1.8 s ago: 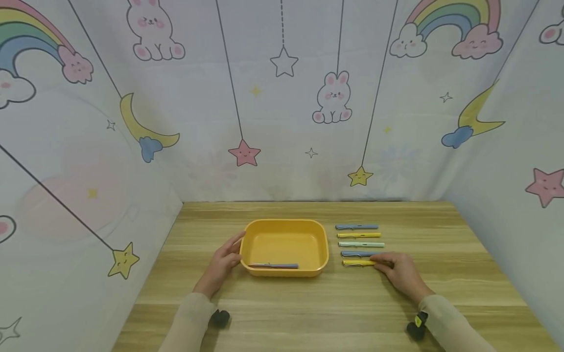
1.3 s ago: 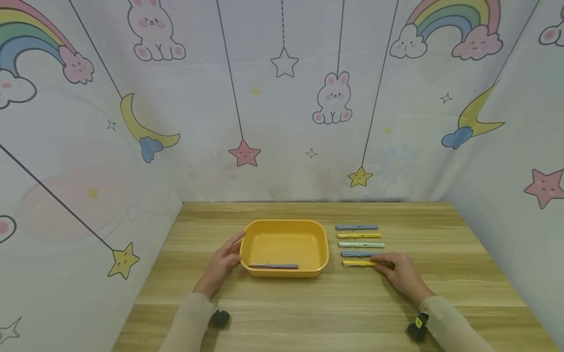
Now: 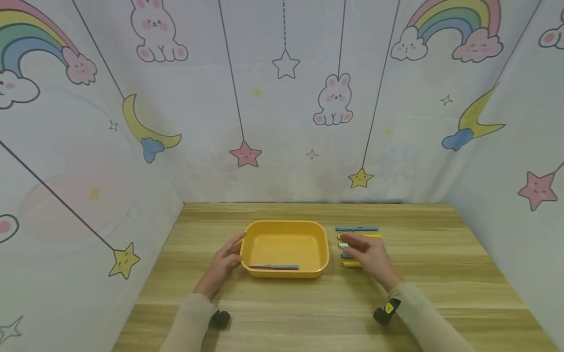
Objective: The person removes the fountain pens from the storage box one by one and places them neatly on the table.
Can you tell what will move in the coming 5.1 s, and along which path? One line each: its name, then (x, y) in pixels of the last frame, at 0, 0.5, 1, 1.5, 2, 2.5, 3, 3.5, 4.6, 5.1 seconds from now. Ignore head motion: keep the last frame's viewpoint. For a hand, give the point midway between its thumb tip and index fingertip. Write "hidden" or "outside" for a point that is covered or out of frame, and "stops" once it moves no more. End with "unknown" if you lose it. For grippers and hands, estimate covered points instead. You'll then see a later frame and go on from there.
blue fountain pen: (276, 267) (276, 267) (276, 267) (276, 267) (276, 267) (274, 267) (276, 266) (278, 264) (277, 249) (283, 242)
right hand: (336, 240) (307, 237) (285, 242) (278, 252) (274, 260) (274, 261) (278, 261) (279, 259) (279, 243) (285, 236)

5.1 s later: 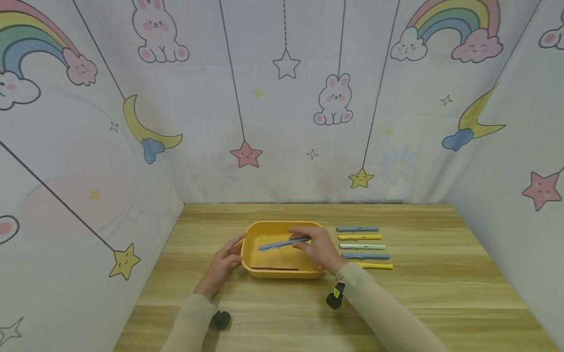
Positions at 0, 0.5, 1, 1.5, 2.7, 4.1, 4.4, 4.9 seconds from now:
blue fountain pen: (284, 242) (293, 238) (307, 236) (318, 237) (357, 256) (372, 278) stops
right hand: (285, 236) (296, 236) (310, 235) (324, 235) (362, 253) (376, 273) stops

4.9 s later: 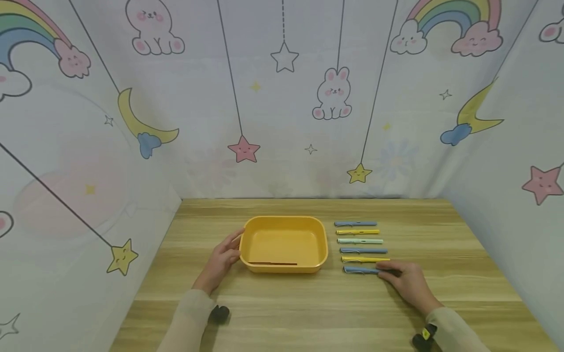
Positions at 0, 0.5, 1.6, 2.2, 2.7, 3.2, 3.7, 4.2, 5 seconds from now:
right hand: (371, 268) (371, 268) (371, 258) (360, 241) (343, 231) (320, 228) (289, 234) (276, 247) (274, 260)

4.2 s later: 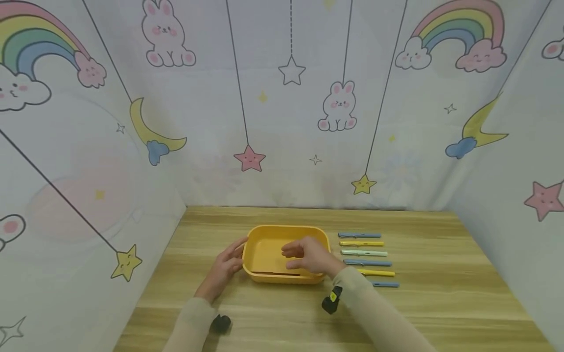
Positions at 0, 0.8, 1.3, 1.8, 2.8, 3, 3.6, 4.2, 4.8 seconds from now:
dark red fountain pen: (276, 274) (274, 272) (275, 271) (276, 270) (281, 262) (282, 258) (285, 251) (292, 247) (309, 246)
right hand: (279, 256) (277, 270) (278, 269) (279, 267) (282, 259) (283, 256) (286, 247) (294, 244) (312, 243)

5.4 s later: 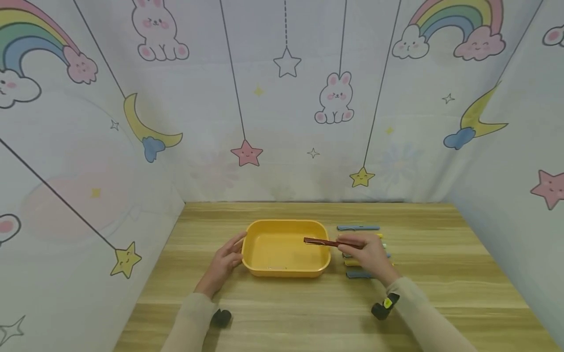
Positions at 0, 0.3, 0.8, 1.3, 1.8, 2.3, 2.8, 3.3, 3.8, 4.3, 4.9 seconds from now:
dark red fountain pen: (330, 243) (340, 247) (357, 256) (367, 266) (375, 282) (374, 286) stops
right hand: (332, 240) (345, 244) (362, 251) (376, 264) (382, 277) (380, 282) (375, 285) stops

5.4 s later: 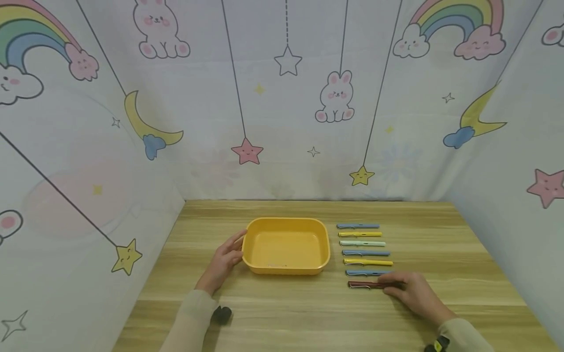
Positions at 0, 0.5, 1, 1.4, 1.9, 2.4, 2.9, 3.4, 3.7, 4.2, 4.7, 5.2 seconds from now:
dark red fountain pen: (375, 285) (388, 287) stops
pale pink fountain pen: hidden hidden hidden hidden hidden hidden hidden (282, 264) (282, 264) (283, 258) (282, 249) (287, 238)
right hand: (373, 283) (370, 274) (345, 255) (308, 243) (284, 246) (282, 259) (284, 259) (280, 258) (280, 257) (281, 256) (280, 244) (285, 235)

